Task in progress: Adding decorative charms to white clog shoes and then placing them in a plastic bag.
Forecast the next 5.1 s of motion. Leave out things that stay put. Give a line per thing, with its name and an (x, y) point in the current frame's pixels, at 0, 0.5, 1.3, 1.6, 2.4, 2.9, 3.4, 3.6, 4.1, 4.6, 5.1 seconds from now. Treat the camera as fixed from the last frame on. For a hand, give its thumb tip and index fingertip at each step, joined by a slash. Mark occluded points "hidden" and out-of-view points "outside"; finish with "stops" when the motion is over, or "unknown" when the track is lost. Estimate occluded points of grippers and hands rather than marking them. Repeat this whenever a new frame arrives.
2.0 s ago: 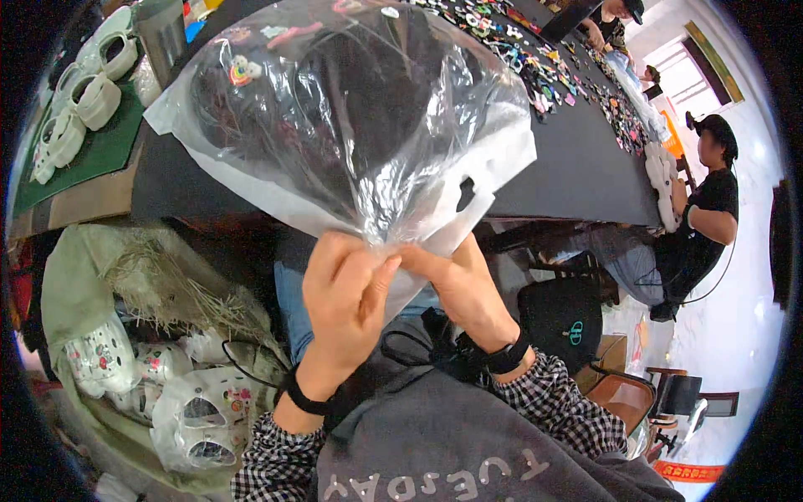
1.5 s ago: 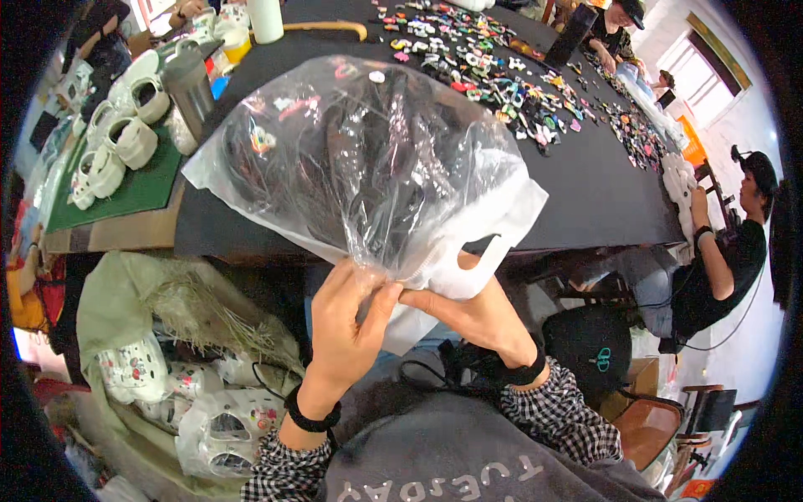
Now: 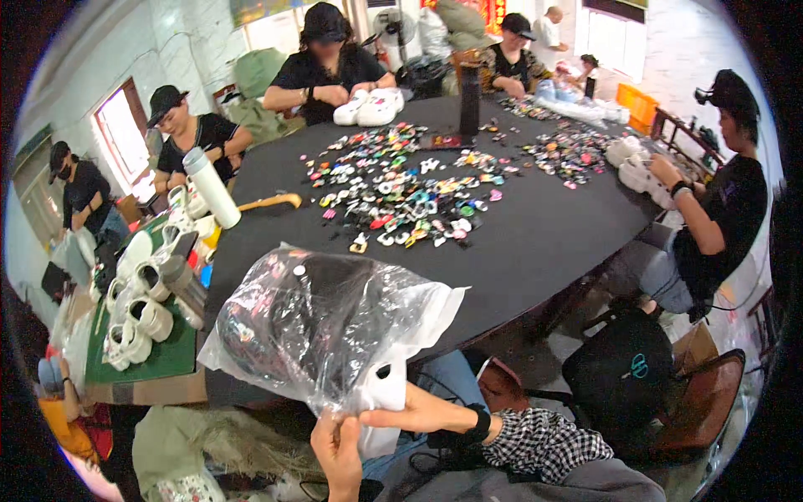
black clogs in plastic bag: (324, 326) (329, 337) (332, 330) (332, 327) (333, 340) (318, 341) (198, 421) (186, 426) (100, 334) (106, 316) (106, 316)
left hand: (354, 419)/(355, 420) (335, 432)/(327, 435) (358, 453)/(349, 448) (364, 449)/(356, 442) (373, 445)/(363, 436) (324, 422)/(341, 419) (217, 480)/(223, 465) (220, 487)/(227, 471) (241, 484)/(253, 480) outside outside
right hand: (364, 417)/(353, 397) (392, 412)/(380, 407) (454, 357)/(450, 337) (472, 348)/(470, 326) (393, 370)/(345, 343) (375, 343)/(341, 350) (192, 393)/(167, 398) (138, 381)/(121, 383) (100, 333)/(77, 326) (270, 476)/(250, 488) (336, 474)/(306, 477)

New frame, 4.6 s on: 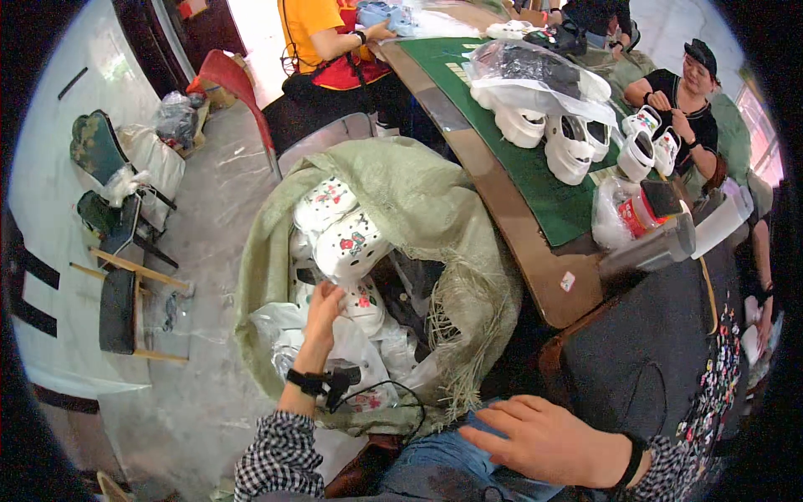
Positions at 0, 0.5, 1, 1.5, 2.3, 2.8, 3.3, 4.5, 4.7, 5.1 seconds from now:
clear plastic bag with barcode: (339, 232) (345, 235) (437, 399) hidden hidden (650, 421) (636, 410) stops
white clog with red and teal charms: (351, 247) (354, 247) (445, 418) hidden hidden (642, 436) (631, 421) stops
white clog with rainbow charm: (324, 210) (326, 212) (408, 268) hidden hidden (679, 382) stops
green woven sack: (383, 276) (383, 276) (383, 276) (383, 276) (383, 276) (383, 276) (383, 276) (383, 276) (383, 276) (408, 286)
left hand: (343, 290)/(338, 282) (346, 274)/(351, 282) (320, 325)/(353, 331) unknown
right hand: (498, 455)/(467, 430) (502, 497)/(494, 473) outside/(451, 479) outside/(510, 488) unknown

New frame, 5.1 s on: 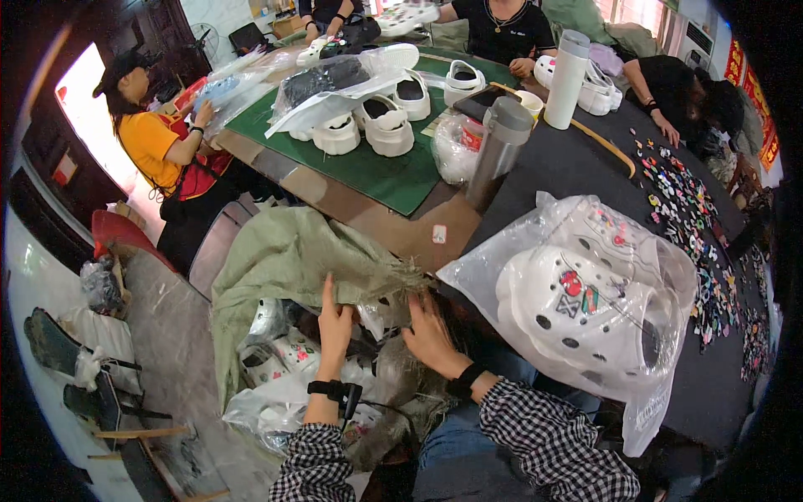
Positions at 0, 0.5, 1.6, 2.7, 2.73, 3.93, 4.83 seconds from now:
white clog with red and teal charms: (583, 314) (583, 314) (583, 314) (583, 314) (583, 314) (585, 294) (585, 299)
white clog with rainbow charm: (621, 248) (621, 248) (621, 248) (621, 248) (621, 248) (639, 269) (641, 262)
green woven sack: (326, 320) (381, 308) (329, 346) (360, 354) stops
left hand: (346, 304)/(333, 278) (389, 206)/(388, 188) (344, 248)/(337, 239) (500, 353)/(505, 300) (504, 356)/(511, 304) (512, 385)/(526, 407) (558, 447)/(562, 437)
right hand: (405, 327)/(412, 289) (467, 297)/(471, 296) (379, 347)/(382, 339) (630, 451)/(632, 442) (632, 450)/(635, 442) (685, 351)/(683, 358) (641, 411)/(622, 413)

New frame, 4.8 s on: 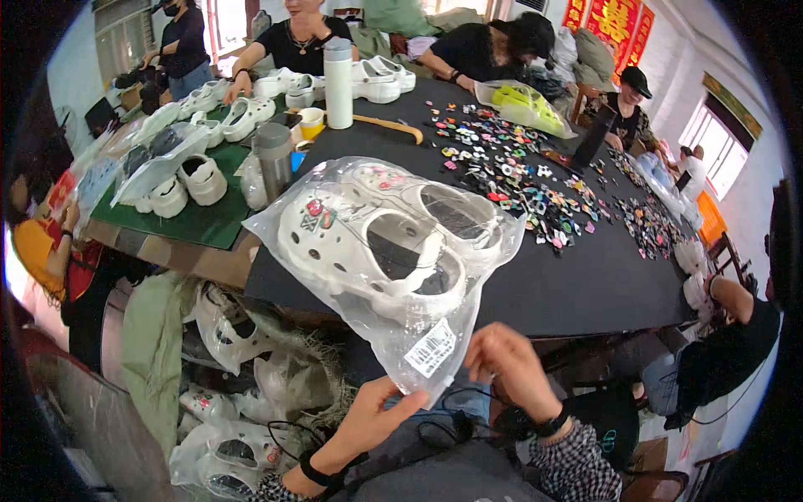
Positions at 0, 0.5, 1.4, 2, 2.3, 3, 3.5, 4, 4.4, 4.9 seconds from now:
clear plastic bag with barcode: (383, 257) (390, 255) (396, 267) (397, 271) (396, 269) (391, 268) (405, 296) (445, 305) (406, 312) (297, 300)
white clog with red and teal charms: (368, 257) (368, 260) (368, 260) (368, 260) (368, 260) (361, 272) (411, 321) (448, 362) (454, 370) (526, 314)
white clog with rainbow charm: (424, 207) (429, 218) (429, 218) (429, 218) (429, 218) (426, 219) (448, 248) (477, 275) (474, 278) (566, 221)
left hand: (421, 395)/(426, 386) (423, 402)/(424, 384) (397, 408)/(401, 404) (394, 412)/(394, 411) (401, 415)/(406, 406) (422, 406)/(422, 400) (308, 357)/(322, 356) (349, 273)/(340, 247) (263, 255)/(276, 252) (151, 307)/(159, 294)
right hand: (493, 333)/(476, 343) (442, 378)/(434, 385) (550, 269)/(547, 269) (467, 341)/(457, 308) (460, 323)/(451, 285) (437, 319)/(409, 255) (507, 310)/(489, 296) (534, 350)/(524, 346) (544, 341)/(535, 333) (610, 307)/(611, 295)

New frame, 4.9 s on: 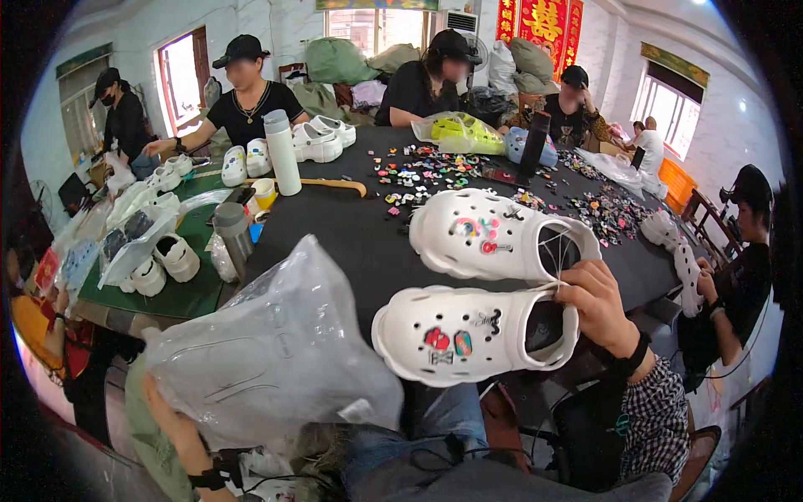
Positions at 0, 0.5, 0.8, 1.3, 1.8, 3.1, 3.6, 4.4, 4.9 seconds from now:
clear plastic bag with barcode: (276, 358) (140, 354) (81, 272) (157, 206) (161, 238) (179, 330) (116, 275) (167, 195) (182, 203)
white clog with red and teal charms: (474, 334) (408, 322) (386, 318) (393, 327) (384, 320) (337, 318) (340, 313) (335, 312) (330, 308)
white clog with rainbow charm: (502, 238) (435, 247) (413, 254) (420, 266) (413, 261) (408, 279) (409, 277) (401, 266) (413, 271)
left hand: (147, 377)/(153, 366) (71, 384)/(52, 373) (45, 243)/(36, 228) (182, 192)/(192, 185) (173, 268)/(167, 246) (204, 330)/(168, 306) (106, 293)/(101, 284) (168, 218)/(158, 198) (157, 232)/(157, 221)
right hand: (562, 307)/(558, 297) (493, 298)/(490, 291) (470, 288)/(462, 283) (474, 304)/(472, 297) (466, 301)/(456, 290) (395, 337)/(396, 314) (401, 351)/(400, 326) (407, 355)/(392, 334) (393, 346)/(376, 327)

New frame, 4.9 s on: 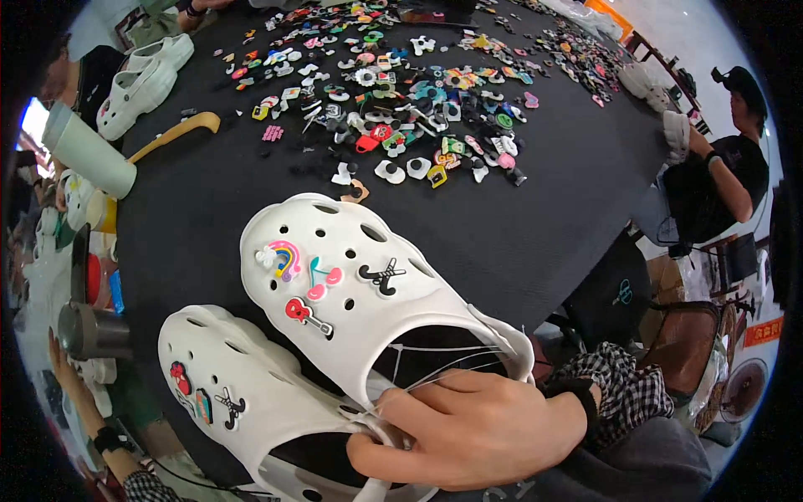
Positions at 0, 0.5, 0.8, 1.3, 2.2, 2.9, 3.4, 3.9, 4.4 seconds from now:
clear plastic bag with barcode: (53, 289) (39, 329) stops
white clog with red and teal charms: (270, 420) (307, 449) (311, 456) (295, 464) (289, 441) (285, 441) (290, 437) (237, 485) (277, 464)
white clog with rainbow charm: (376, 307) (409, 323) (412, 360) (385, 338) (379, 328) stops
left hand: (60, 347)/(52, 332) (199, 476)/(170, 434) (266, 486)/(209, 429) (398, 457)/(341, 464) (339, 487)/(359, 485) outside outside/(274, 456) outside outside/(279, 466)
right hand: (407, 448)/(368, 446) (399, 439)/(377, 425) (439, 459)/(404, 458) (475, 391)/(457, 403) (422, 483)/(364, 501) (400, 490)/(373, 489) (422, 485)/(392, 491) (511, 118)/(488, 109) (440, 141)/(426, 138)

